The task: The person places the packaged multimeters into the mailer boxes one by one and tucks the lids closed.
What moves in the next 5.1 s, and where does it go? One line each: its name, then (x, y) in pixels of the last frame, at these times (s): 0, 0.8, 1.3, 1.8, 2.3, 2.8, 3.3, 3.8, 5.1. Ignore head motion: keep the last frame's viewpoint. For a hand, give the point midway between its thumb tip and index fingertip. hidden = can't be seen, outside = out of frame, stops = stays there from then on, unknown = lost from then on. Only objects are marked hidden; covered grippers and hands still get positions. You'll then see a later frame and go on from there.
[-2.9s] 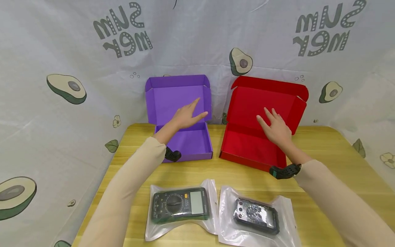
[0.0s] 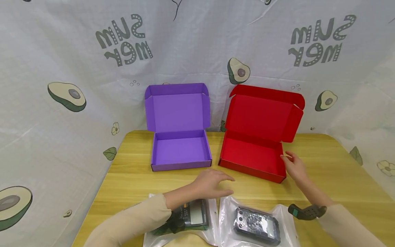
small black multimeter in plastic bag: (256, 225) (256, 225) (256, 225) (257, 225) (257, 225) (257, 226) (258, 226) (256, 225) (248, 192)
left hand: (242, 188) (263, 212) (265, 221) (265, 227) (264, 229) (265, 230) (264, 229) (263, 229) (254, 193)

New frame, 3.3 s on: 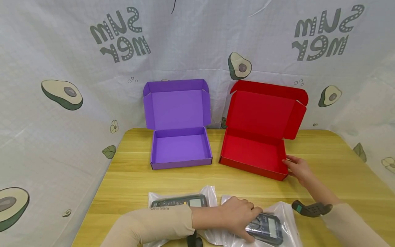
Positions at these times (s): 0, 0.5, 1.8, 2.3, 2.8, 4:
small black multimeter in plastic bag: (259, 226) (258, 225) (249, 192) (247, 184) (246, 176) (247, 158)
left hand: (265, 229) (264, 228) (255, 193) (253, 186) (253, 177) (253, 159)

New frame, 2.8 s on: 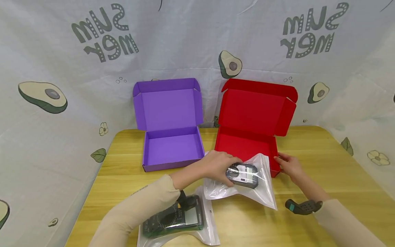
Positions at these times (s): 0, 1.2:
small black multimeter in plastic bag: (239, 174) (240, 156)
left hand: (246, 176) (246, 158)

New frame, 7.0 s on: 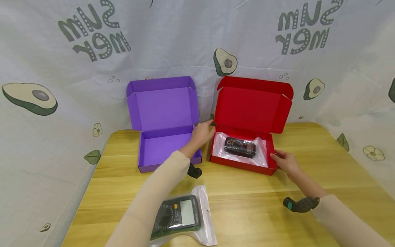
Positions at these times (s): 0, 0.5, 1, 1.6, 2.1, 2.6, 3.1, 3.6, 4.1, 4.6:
left hand: (221, 123) (222, 122) (222, 117) (223, 114) (226, 108) (228, 107) (223, 108) (218, 108) (219, 111) (219, 115)
right hand: (281, 153) (285, 144) (290, 132) (292, 123) (293, 116) (295, 114) (297, 115) (303, 118) (305, 122) (304, 124)

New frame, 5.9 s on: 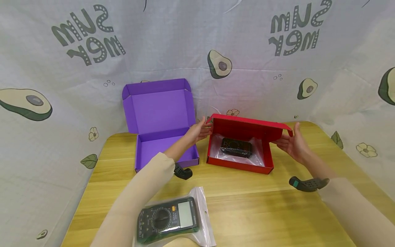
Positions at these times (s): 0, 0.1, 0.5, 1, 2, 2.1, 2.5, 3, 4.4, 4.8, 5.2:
red mailer box: (243, 141) (243, 141) (242, 145) (240, 149) (240, 151) stops
left hand: (216, 121) (217, 122) (218, 126) (218, 137) (219, 147) (219, 148) (220, 151) (220, 151) (217, 162) (218, 160) (220, 162)
right hand: (292, 126) (290, 126) (290, 131) (281, 141) (277, 156) (277, 156) (277, 158) (280, 160) (282, 168) (284, 168) (286, 168)

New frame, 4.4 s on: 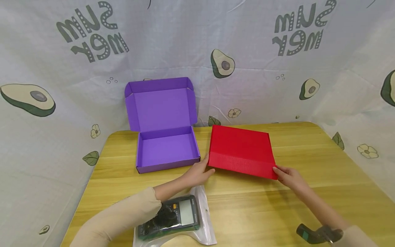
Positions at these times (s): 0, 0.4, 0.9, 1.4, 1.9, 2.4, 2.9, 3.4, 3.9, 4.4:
right hand: (283, 168) (285, 168) (288, 168) (289, 170) (289, 169) (289, 171) (289, 174) (289, 174) stops

